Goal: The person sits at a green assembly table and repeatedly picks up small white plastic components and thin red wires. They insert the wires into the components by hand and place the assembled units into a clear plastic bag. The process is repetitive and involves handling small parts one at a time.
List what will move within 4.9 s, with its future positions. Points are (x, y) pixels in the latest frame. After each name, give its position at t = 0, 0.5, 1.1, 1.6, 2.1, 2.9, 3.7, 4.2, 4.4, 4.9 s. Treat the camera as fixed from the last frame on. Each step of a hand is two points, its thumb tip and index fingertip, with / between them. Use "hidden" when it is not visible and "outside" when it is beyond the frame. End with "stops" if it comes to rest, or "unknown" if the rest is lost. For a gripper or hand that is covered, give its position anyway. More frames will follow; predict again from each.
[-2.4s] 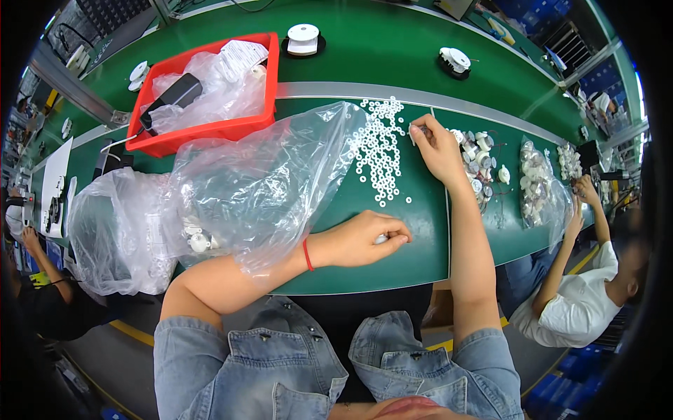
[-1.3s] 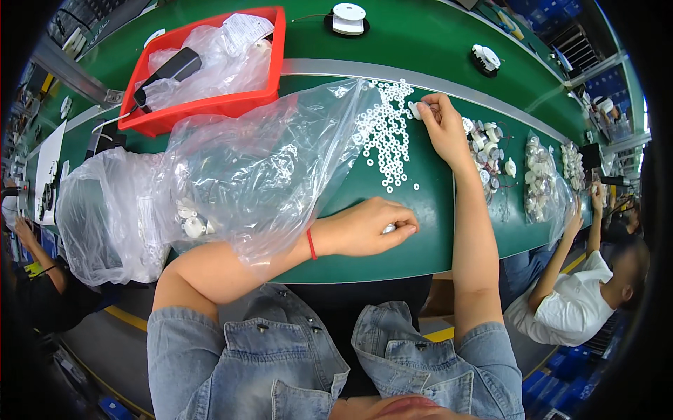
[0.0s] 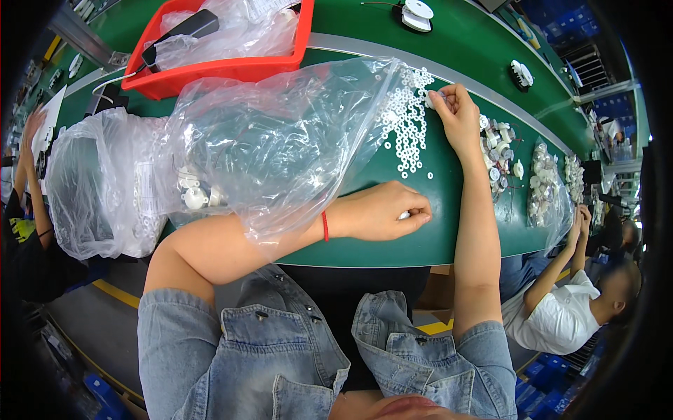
white motor with red wire: (434, 100) (435, 100) (433, 99) (513, 129) hidden hidden hidden hidden hidden hidden
white motor with red wire: (404, 214) (405, 214) (402, 211) (399, 197) (408, 175) (418, 133) (435, 94) (437, 93) (448, 91) (441, 88)
left hand: (420, 220)/(423, 218) (423, 219)/(424, 217) (424, 217)/(424, 215) (420, 183)/(428, 191) (404, 136)/(432, 155) (379, 122)/(423, 156) (423, 201)/(431, 205) (425, 206)/(431, 210) stops
right hand: (431, 94)/(442, 98) (429, 95)/(442, 91) (426, 95)/(439, 89) (507, 121)/(517, 124) (495, 116)/(504, 115) (411, 153)/(415, 127) (436, 88)/(437, 89) (439, 87)/(443, 88) (448, 82)/(453, 88) (440, 85)/(443, 82)

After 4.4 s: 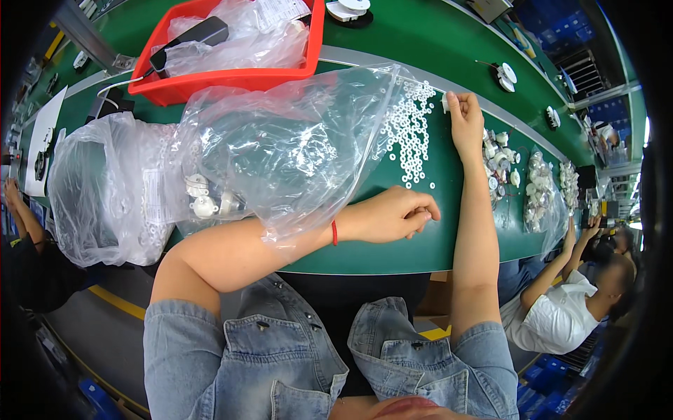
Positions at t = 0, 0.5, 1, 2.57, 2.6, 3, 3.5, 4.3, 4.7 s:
white motor with red wire: (447, 103) (441, 100) (441, 100) (511, 146) (513, 146) hidden hidden hidden hidden
white motor with red wire: (204, 207) (204, 207) (204, 207) (204, 207) (204, 207) (204, 207) (204, 207) (210, 209) (311, 189)
clear plastic bag: (282, 152) (282, 152) (282, 152) (282, 152) (282, 152) (282, 152) (286, 144) (302, 161) (287, 157)
left hand: (428, 216)/(433, 219) (428, 218)/(433, 222) (429, 219)/(432, 222) (422, 222)/(427, 224) (422, 223)/(427, 224) (423, 226)/(427, 225) (430, 233)/(441, 223) (416, 235)/(429, 222) (412, 227)/(426, 213)
right hand: (448, 94)/(452, 100) (440, 97)/(443, 94) (437, 96)/(442, 95) (508, 137)/(515, 146) (509, 138)/(516, 147) (392, 149)/(392, 139) (287, 161)/(266, 146) (218, 214)/(204, 191) (320, 210)/(311, 164)

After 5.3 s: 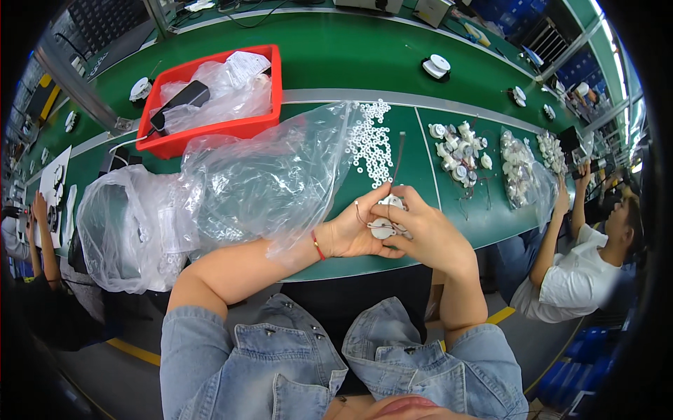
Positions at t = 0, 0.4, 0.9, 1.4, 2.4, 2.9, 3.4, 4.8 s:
white motor with red wire: (383, 228) (444, 208) (415, 108) (406, 114) (406, 124) (399, 122) (390, 121) (388, 119)
left hand: (383, 179)/(414, 209) (394, 181)/(406, 206) (396, 194)/(402, 210) (391, 189)/(401, 210) (394, 189)/(403, 209) (396, 190)/(405, 208) stops
right hand: (390, 241)/(377, 214) (438, 219)/(435, 192) (411, 114)/(411, 98) (411, 110)/(402, 109) (401, 125)/(403, 119) (404, 113)/(398, 119) (391, 117)/(395, 117) (388, 117)/(392, 114)

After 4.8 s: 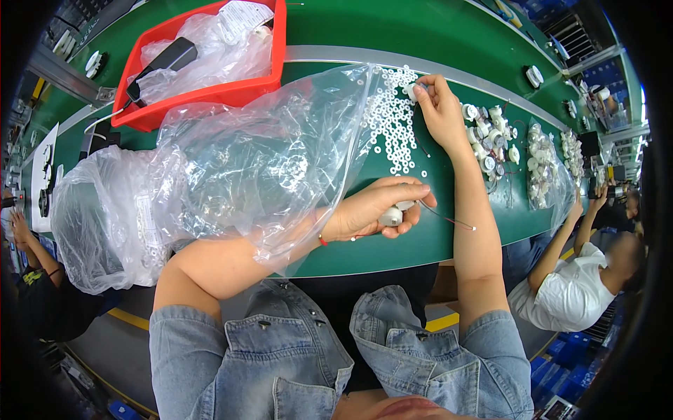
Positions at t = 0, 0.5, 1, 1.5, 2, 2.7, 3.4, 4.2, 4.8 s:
white motor with red wire: (415, 91) (414, 93) (412, 94) (412, 95) (462, 86) (518, 118) hidden hidden hidden
white motor with red wire: (405, 203) (406, 203) (408, 202) (410, 202) (405, 204) (410, 183) (410, 149) (477, 85) (426, 101)
white motor with red wire: (391, 216) (393, 216) (393, 216) (395, 215) (391, 217) (386, 208) (381, 198) (384, 207) (388, 209)
left hand: (424, 184)/(430, 206) (425, 183)/(430, 206) (427, 184)/(432, 206) (429, 185)/(432, 206) (423, 187)/(428, 207) (407, 165)/(418, 184) (391, 140)/(416, 169) (412, 179)/(421, 191) (416, 185)/(424, 194)
right hand: (416, 88)/(421, 85) (414, 94)/(415, 85) (413, 93)/(413, 85) (406, 96)/(417, 87) (470, 77)/(466, 89) (506, 104)/(514, 116) (403, 169)/(402, 143) (496, 75)/(467, 79) (425, 91)/(426, 96)

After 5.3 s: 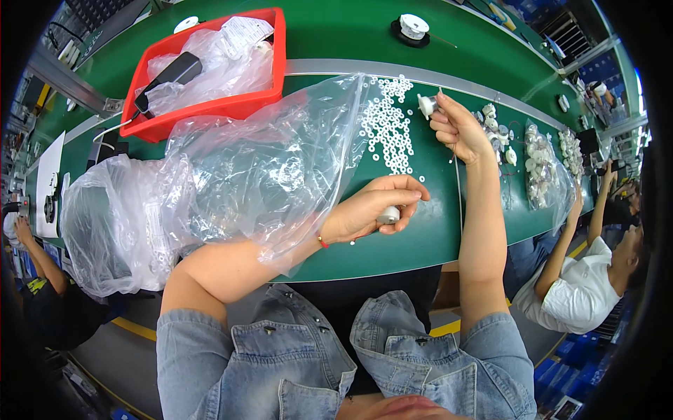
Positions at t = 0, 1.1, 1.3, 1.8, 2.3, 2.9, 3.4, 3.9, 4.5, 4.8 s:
white motor with red wire: (427, 105) (421, 114) (420, 115) (414, 105) (414, 107) (411, 105) (412, 103) (413, 104) (395, 101) (403, 100)
white motor with red wire: (389, 215) (372, 206) (375, 206) (377, 210) (380, 214) (385, 215) (389, 216) (391, 216) (381, 215) (377, 207)
left hand: (417, 193)/(423, 200) (385, 180)/(395, 186) (387, 180)/(397, 188) (397, 186)/(407, 194) (402, 191)/(411, 198) (410, 195)/(418, 200) (417, 197)/(422, 203) (417, 198)/(422, 203) (404, 196)/(412, 200) (396, 184)/(405, 187)
right hand: (438, 94)/(438, 106) (417, 119)/(418, 109) (416, 121)/(423, 111) (415, 95)/(416, 102) (415, 98)/(413, 103) (410, 99)/(408, 96) (413, 96)/(412, 95) (411, 103)/(416, 97) (390, 106)/(396, 85) (391, 114)/(393, 93)

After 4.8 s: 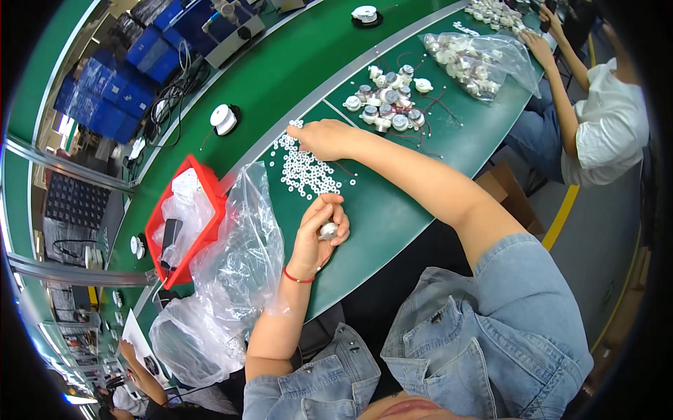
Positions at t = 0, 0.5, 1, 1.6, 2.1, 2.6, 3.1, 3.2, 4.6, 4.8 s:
white motor with red wire: (304, 137) (307, 128) (298, 193) (289, 197) (293, 209) (286, 201) (401, 34) (401, 34) hidden (386, 58)
white motor with red wire: (328, 230) (312, 225) (301, 220) hidden hidden hidden (295, 230) (294, 232) (313, 206) (301, 214)
left hand: (328, 205)/(339, 199) (304, 194)/(319, 193) (284, 205)/(299, 196) (292, 203)/(290, 197) (298, 211)/(291, 210) (289, 205)/(293, 203) (274, 199)/(296, 197) (275, 200)/(297, 197) (315, 207)/(321, 194) (312, 212)/(304, 193)
right hand: (309, 150)/(297, 137) (303, 119)/(308, 125) (287, 175)/(294, 187) (283, 183)/(285, 193) (289, 197)/(287, 206) (281, 188)/(287, 196) (382, 32)/(395, 35) (388, 32)/(402, 33) (343, 62)/(352, 59) (296, 125)/(299, 122)

